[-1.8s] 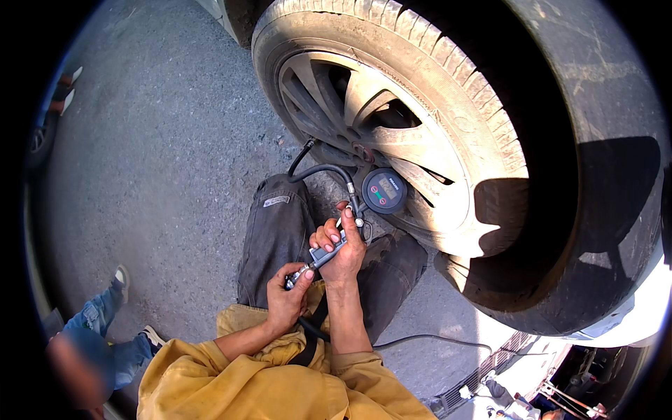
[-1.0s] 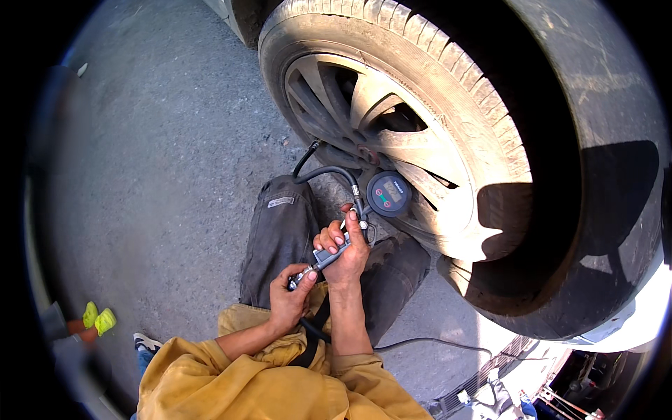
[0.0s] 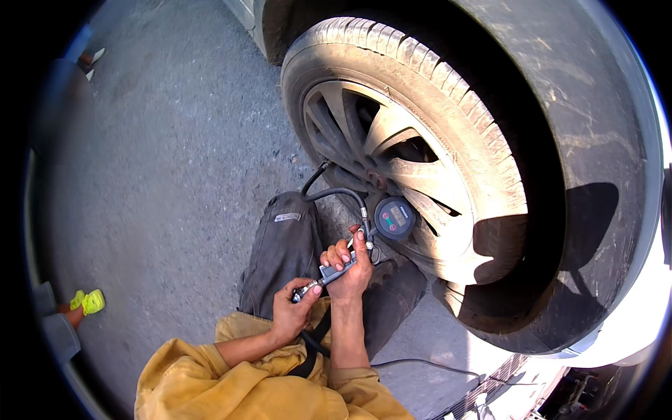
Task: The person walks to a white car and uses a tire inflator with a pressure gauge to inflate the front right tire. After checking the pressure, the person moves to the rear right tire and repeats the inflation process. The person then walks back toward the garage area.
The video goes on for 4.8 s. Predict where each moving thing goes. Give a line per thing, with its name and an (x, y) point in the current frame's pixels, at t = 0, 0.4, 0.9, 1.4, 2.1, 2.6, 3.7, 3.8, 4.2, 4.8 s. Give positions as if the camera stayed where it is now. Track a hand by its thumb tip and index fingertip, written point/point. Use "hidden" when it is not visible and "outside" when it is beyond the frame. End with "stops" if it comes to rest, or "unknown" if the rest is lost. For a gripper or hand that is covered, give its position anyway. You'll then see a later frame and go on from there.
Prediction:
right hand: (363, 235)/(352, 230) (364, 235)/(354, 230) (367, 236)/(357, 230) (366, 236)/(356, 229) (367, 236)/(356, 229) (368, 236)/(357, 230) (370, 244)/(346, 227) (368, 240)/(344, 228) (364, 238)/(344, 231) (339, 192)/(329, 186)

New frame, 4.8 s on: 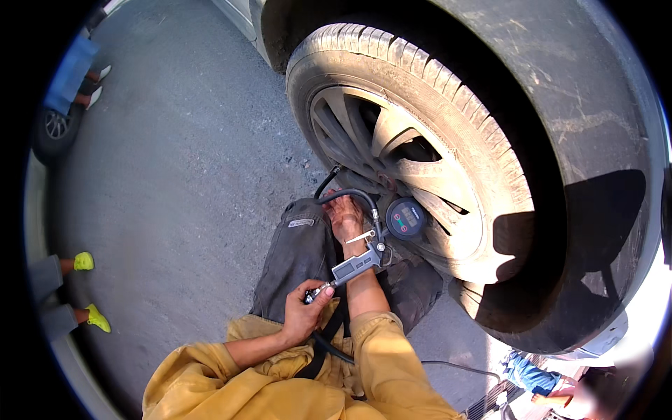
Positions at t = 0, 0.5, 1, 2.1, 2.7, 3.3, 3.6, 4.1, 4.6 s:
tire inflator with digital gauge and black hose: (380, 239) (378, 235) (297, 235) outside hidden hidden hidden hidden (651, 209)
left hand: (330, 290)/(329, 290) (327, 290)/(327, 292) (284, 327)/(295, 324) (202, 322)/(245, 317) unknown
right hand: (347, 195)/(337, 190) (336, 169)/(325, 168) (299, 218)/(298, 221) outside unknown

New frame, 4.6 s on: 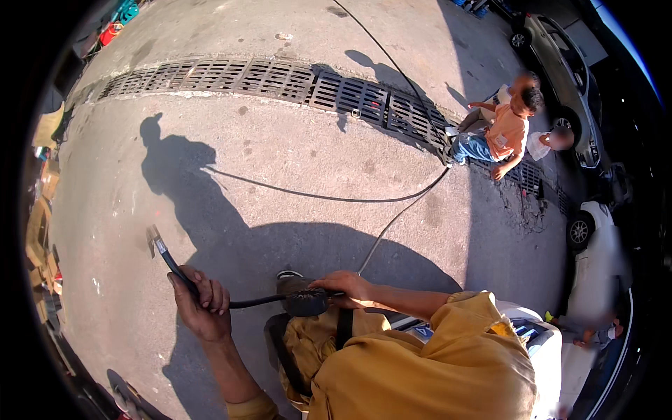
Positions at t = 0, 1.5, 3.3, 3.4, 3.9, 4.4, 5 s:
tire inflator with digital gauge and black hose: (307, 301) outside outside outside outside stops
left hand: (168, 277)/(195, 280) outside outside stops
right hand: (330, 304)/(314, 288) outside outside outside outside stops

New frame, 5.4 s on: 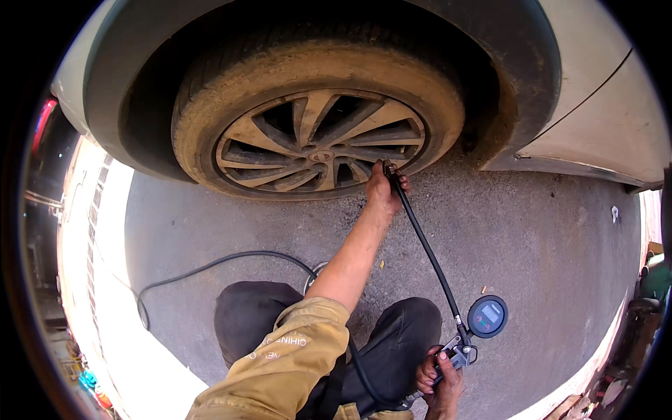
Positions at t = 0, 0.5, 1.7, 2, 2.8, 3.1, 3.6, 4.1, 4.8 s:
tire inflator with digital gauge and black hose: (463, 343) (453, 339) (483, 306) (481, 313) (473, 308) (459, 300) (436, 288) (378, 171) (386, 174)
left hand: (385, 160)/(398, 167) (393, 155)/(406, 163) (399, 155)/(398, 157) (400, 151)/(404, 155) (415, 257)/(405, 271) (399, 355)/(378, 352) (388, 348)/(367, 358) (347, 260)/(347, 296) (361, 260)/(366, 293)
right hand: (449, 355)/(435, 353) (434, 350)/(421, 351) (495, 323)/(473, 310) (492, 327)/(465, 330) (477, 315)/(457, 319) (461, 311)/(441, 314) (439, 307)/(421, 301) (372, 187)/(355, 201) (383, 182)/(364, 191)

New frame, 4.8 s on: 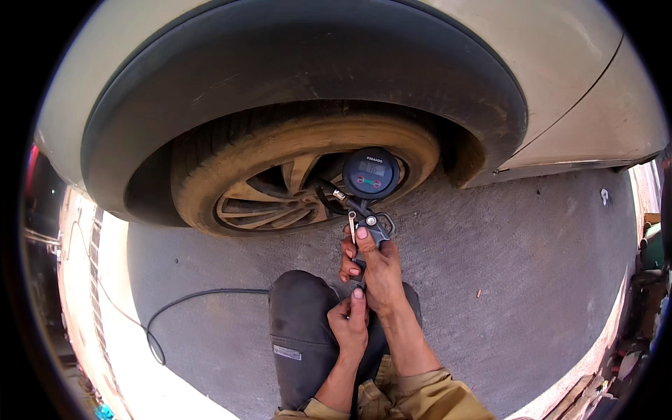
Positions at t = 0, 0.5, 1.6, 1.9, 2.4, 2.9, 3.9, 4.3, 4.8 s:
tire inflator with digital gauge and black hose: (366, 214) (367, 215) (367, 215) (370, 213) (370, 213) (365, 214) (358, 213) (360, 215) (386, 212)
left hand: (355, 290)/(362, 316) (355, 291)/(362, 314) (354, 288)/(361, 314) (357, 289)/(362, 311) (357, 288)/(362, 311) (350, 287)/(357, 312) (343, 284)/(352, 308) (343, 286)/(356, 308) (366, 284)/(370, 300)
right hand: (363, 226)/(349, 234) (377, 224)/(348, 227) (403, 214)/(356, 235) (404, 213)/(359, 235) (404, 210)/(358, 234) (399, 214)/(357, 231) (395, 213)/(353, 229) (397, 215)/(356, 230) (410, 213)/(370, 232)

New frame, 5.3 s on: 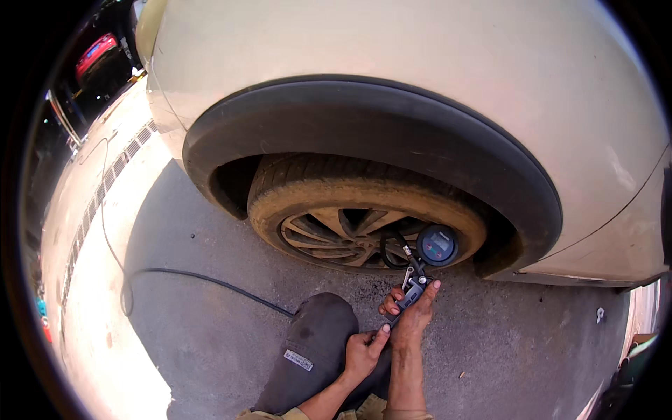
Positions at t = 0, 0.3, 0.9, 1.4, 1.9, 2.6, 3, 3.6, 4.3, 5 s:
tire inflator with digital gauge and black hose: (418, 274) (418, 276) (416, 277) (416, 278) (416, 278) (415, 278) (417, 279) (399, 270) (402, 267) (412, 274)
left hand: (389, 329)/(384, 347) (384, 331)/(379, 352) (380, 330)/(376, 352) (380, 329)/(373, 353) (380, 329)/(373, 352) (378, 328)/(374, 352) (380, 330)/(375, 353) (364, 320)/(365, 342) (363, 316)/(364, 337) (372, 325)/(368, 346)
right hand: (449, 283)/(412, 290) (448, 289)/(406, 279) (447, 290)/(404, 276) (442, 285)/(405, 290) (441, 284)/(405, 291) (441, 285)/(405, 290) (443, 286)/(407, 292) (430, 280)/(398, 280) (430, 281)/(397, 279) (435, 283)/(400, 284)

